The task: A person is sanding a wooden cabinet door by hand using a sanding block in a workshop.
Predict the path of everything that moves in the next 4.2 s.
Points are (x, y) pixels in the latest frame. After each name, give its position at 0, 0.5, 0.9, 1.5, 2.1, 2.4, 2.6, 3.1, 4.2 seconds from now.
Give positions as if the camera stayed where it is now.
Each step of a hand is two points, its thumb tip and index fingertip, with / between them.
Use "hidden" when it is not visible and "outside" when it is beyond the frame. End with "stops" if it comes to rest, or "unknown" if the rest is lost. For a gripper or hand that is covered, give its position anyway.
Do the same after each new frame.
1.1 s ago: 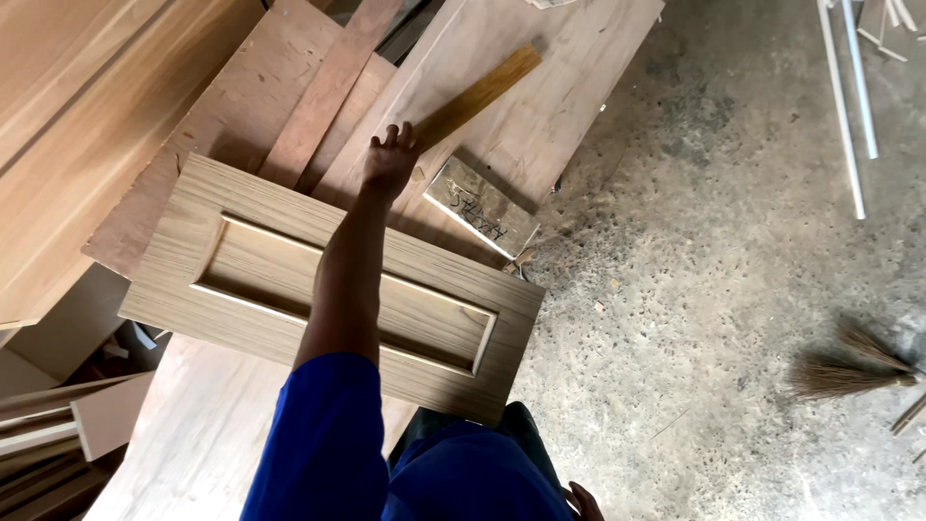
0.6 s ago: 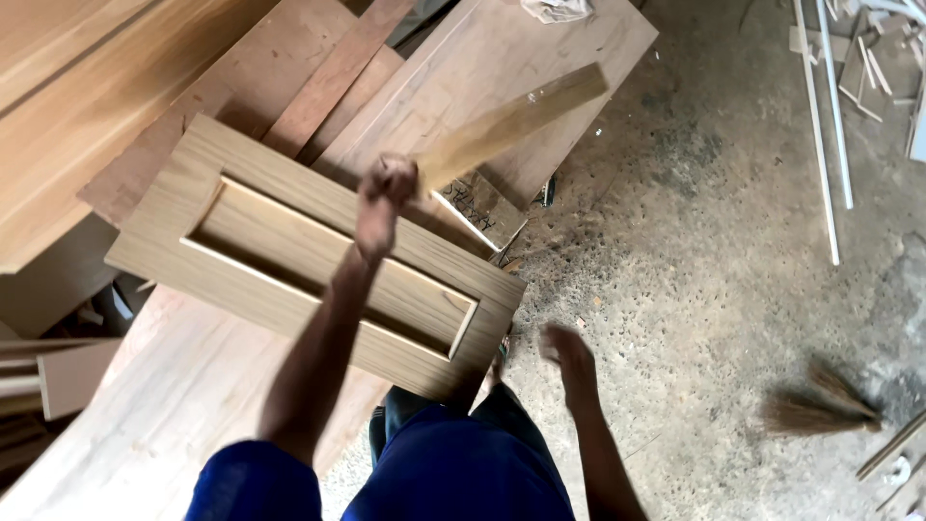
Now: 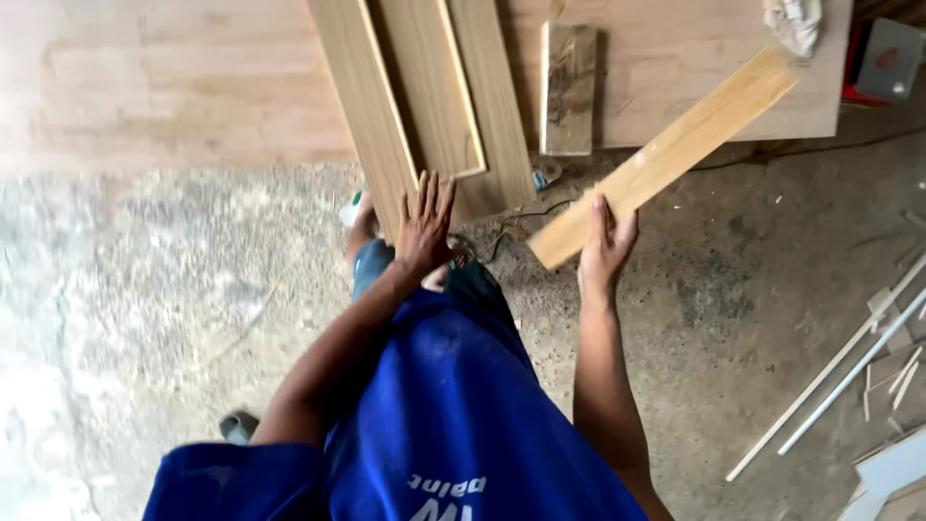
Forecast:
thin wooden veneer strip: (663, 158) (587, 266) (458, 255) (434, 252) (425, 247) (422, 245) (419, 243) (426, 231) (431, 229)
wooden panelled cabinet door: (415, 61) (396, 85) (401, 115) stops
left hand: (469, 252)/(456, 187) (395, 237)/(413, 184) (421, 260)/(400, 235) (354, 250)/(346, 241) (348, 241)/(341, 236) (347, 241)/(341, 236) (347, 239)/(342, 234) (371, 244)/(365, 234) (388, 222)/(388, 221)
right hand: (597, 203)/(607, 199) (571, 319)/(577, 325) (504, 280)/(503, 278) (460, 253)/(445, 249) (453, 251)/(438, 244) (460, 251)/(445, 244) (471, 249)/(456, 242) (479, 243)/(469, 239) (471, 220)/(468, 229)

